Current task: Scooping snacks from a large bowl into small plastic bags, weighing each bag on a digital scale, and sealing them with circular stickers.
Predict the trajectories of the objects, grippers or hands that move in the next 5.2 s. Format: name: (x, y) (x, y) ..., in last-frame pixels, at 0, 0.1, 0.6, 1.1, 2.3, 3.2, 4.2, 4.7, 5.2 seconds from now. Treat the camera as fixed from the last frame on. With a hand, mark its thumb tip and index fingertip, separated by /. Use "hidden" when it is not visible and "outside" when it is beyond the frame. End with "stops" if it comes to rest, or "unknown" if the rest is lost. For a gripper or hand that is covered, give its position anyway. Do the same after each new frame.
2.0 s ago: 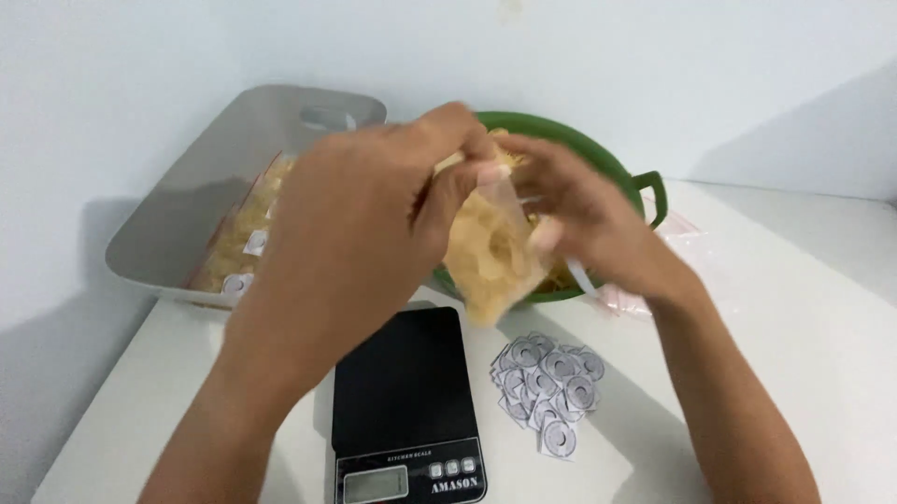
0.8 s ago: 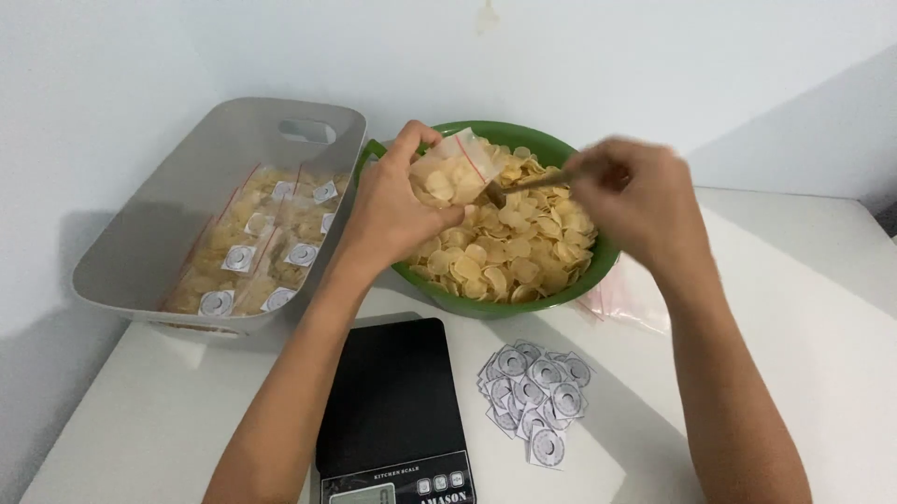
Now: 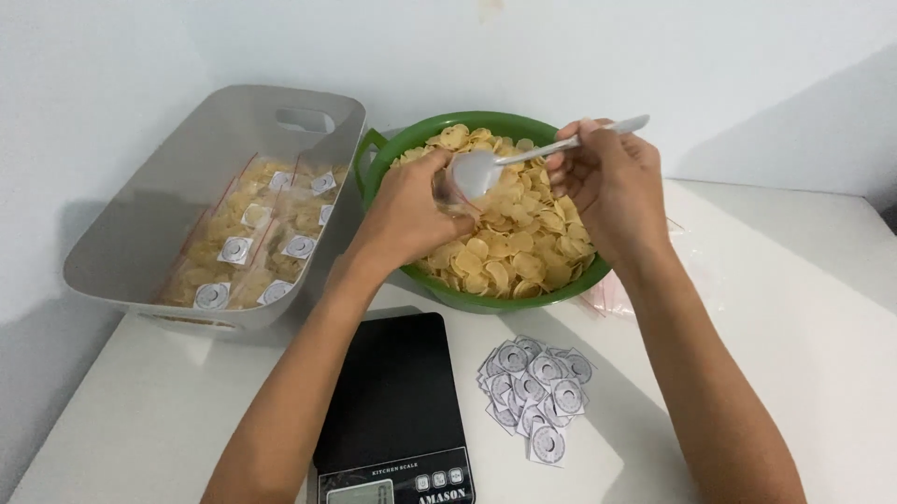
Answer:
zip bag filled with yellow chips: (457, 190) (458, 192) (467, 197) (469, 191) (425, 143) (342, 313) (389, 392) (380, 393) (380, 393)
metal spoon: (544, 150) (555, 146) (579, 145) (614, 130) (547, 179) (511, 246) (516, 229) (516, 226) (517, 219)
left hand: (479, 223)/(461, 178) (478, 222)/(467, 180) (481, 227)/(468, 184) (479, 223)/(463, 176) (444, 177)/(382, 95) (327, 292)/(241, 358) (355, 384)/(348, 400) (271, 368)/(273, 375) (256, 368)/(262, 384)
right hand: (586, 130)/(559, 138) (600, 122)/(569, 133) (613, 113)/(585, 134) (654, 95)/(623, 128) (556, 196)/(560, 187) (465, 248)/(438, 209) (498, 196)/(497, 165) (501, 192)/(497, 176) (515, 190)/(509, 185)

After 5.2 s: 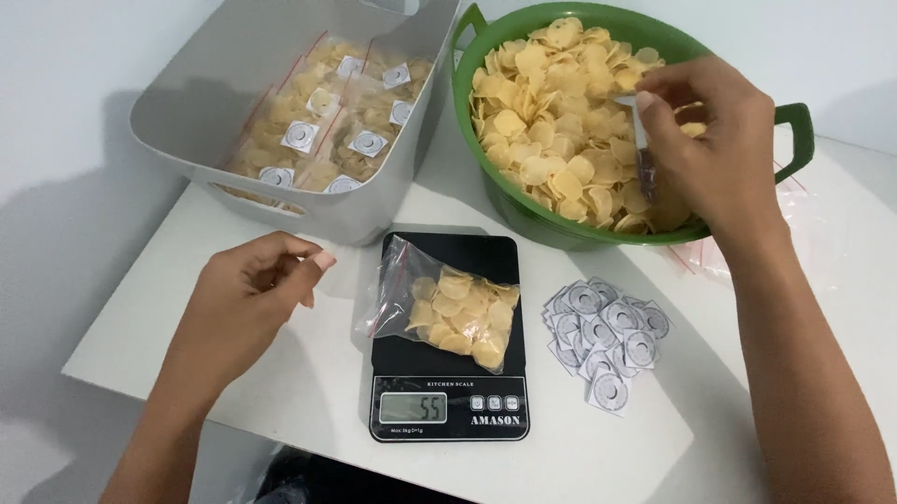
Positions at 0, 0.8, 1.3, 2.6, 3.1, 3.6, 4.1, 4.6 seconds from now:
zip bag filled with yellow chips: (451, 308) (453, 309) (552, 216) outside (588, 20) (569, 16) (622, 67) (623, 76)
metal spoon: (641, 137) (642, 144) (659, 145) (685, 129) stops
square paper label with circular logo: hidden hidden hidden hidden (642, 310) (695, 228) outside (672, 46)
left hand: (326, 258)/(329, 275) (406, 269)/(403, 300) (579, 100)/(512, 150) (651, 40)/outside (633, 72)/(618, 10) (625, 84)/outside (641, 146)/(633, 52) (636, 145)/(639, 35)
right hand: (650, 98)/(642, 92) (640, 110)/(632, 94) (659, 73)/(636, 69) (653, 327)/(630, 322) (651, 301)/(646, 304) (737, 233)/(742, 212) outside outside/(646, 9)

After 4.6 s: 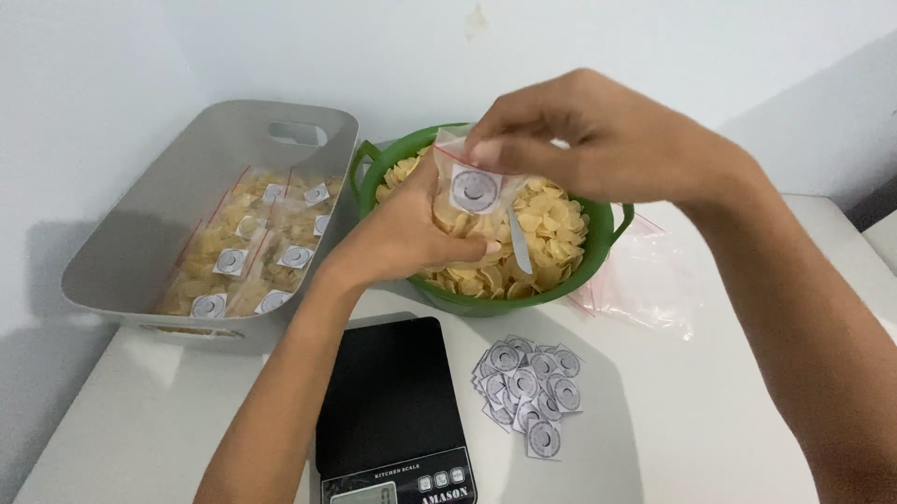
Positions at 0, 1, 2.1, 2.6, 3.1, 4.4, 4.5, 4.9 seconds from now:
square paper label with circular logo: (475, 190) (485, 205) (472, 207) (484, 236) (482, 230) (478, 239) (480, 241) (468, 223)
left hand: (488, 245)/(477, 165) (502, 261)/(493, 169) (487, 266)/(482, 171) (489, 267)/(487, 172) (495, 256)/(497, 174) (491, 264)/(494, 183) (492, 264)/(492, 192) (480, 235)/(473, 166)
right hand: (477, 153)/(456, 166) (491, 195)/(477, 175) (480, 196)/(483, 165) (487, 213)/(491, 201) (492, 173)/(497, 167) (491, 176)/(497, 167) (492, 180)/(502, 171) (562, 6)/(569, 16)

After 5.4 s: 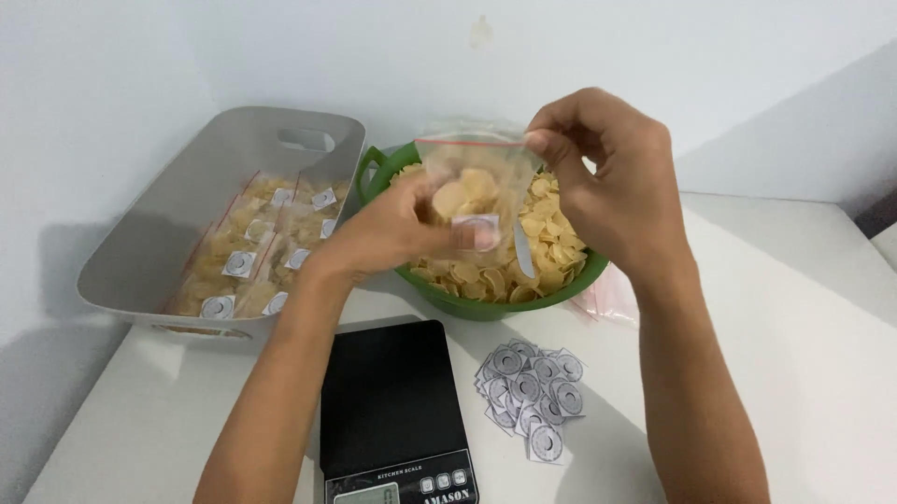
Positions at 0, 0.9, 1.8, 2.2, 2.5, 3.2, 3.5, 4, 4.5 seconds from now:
zip bag filled with yellow chips: (474, 193) (469, 208) (469, 215) (475, 217) (480, 225) (412, 224) (339, 179) (190, 132) (240, 277)
square paper label with circular logo: (476, 232) (471, 247) (461, 256) (471, 259) (477, 265) (430, 269) (383, 230) (246, 160) hidden
left hand: (492, 239)/(499, 196) (470, 159)/(474, 157) (471, 164)/(474, 167) (473, 167)/(479, 164) (489, 173)/(497, 171) (417, 138)/(414, 170) (338, 115)/(339, 129) (195, 122)/(161, 177) (231, 297)/(222, 297)
right hand: (535, 137)/(539, 140) (517, 168)/(528, 185) (518, 191)/(520, 196) (516, 179)/(526, 193) (508, 186)/(511, 188) (494, 181)/(497, 186) (434, 133)/(442, 117) (558, 61)/(558, 30) (656, 184)/(653, 173)

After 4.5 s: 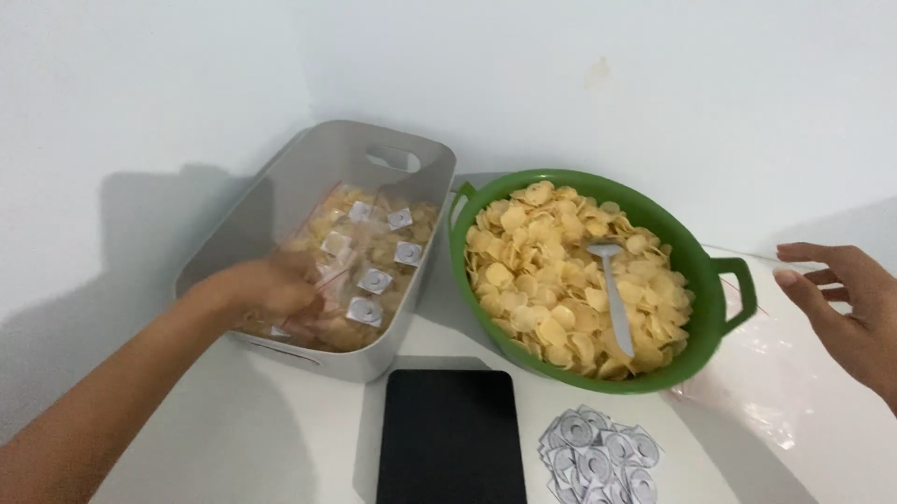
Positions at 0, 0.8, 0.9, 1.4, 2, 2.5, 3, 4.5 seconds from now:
zip bag filled with yellow chips: (322, 297) (332, 313) (334, 315) (345, 334) stops
metal spoon: (614, 294) (614, 294) (614, 294) (614, 294) (614, 294) (614, 294) (614, 294) (720, 218)
empty clear zip bag: hidden hidden hidden (747, 359) (696, 261) (681, 326) (590, 241) (531, 309)
left hand: (308, 312)/(301, 311) (444, 260)/(424, 256) (502, 275)/(480, 274) (641, 326)/(606, 312) (773, 378)/(638, 171) (748, 354)/(711, 260) (645, 300)/(599, 190) (600, 282)/(611, 256)
right hand: (787, 268)/(781, 252) (720, 393)/(708, 381) (745, 384)/(730, 376) (695, 369)/(702, 379) (781, 350)/(769, 340) (723, 327)/(712, 335) (663, 347)/(622, 322) (877, 199)/outside

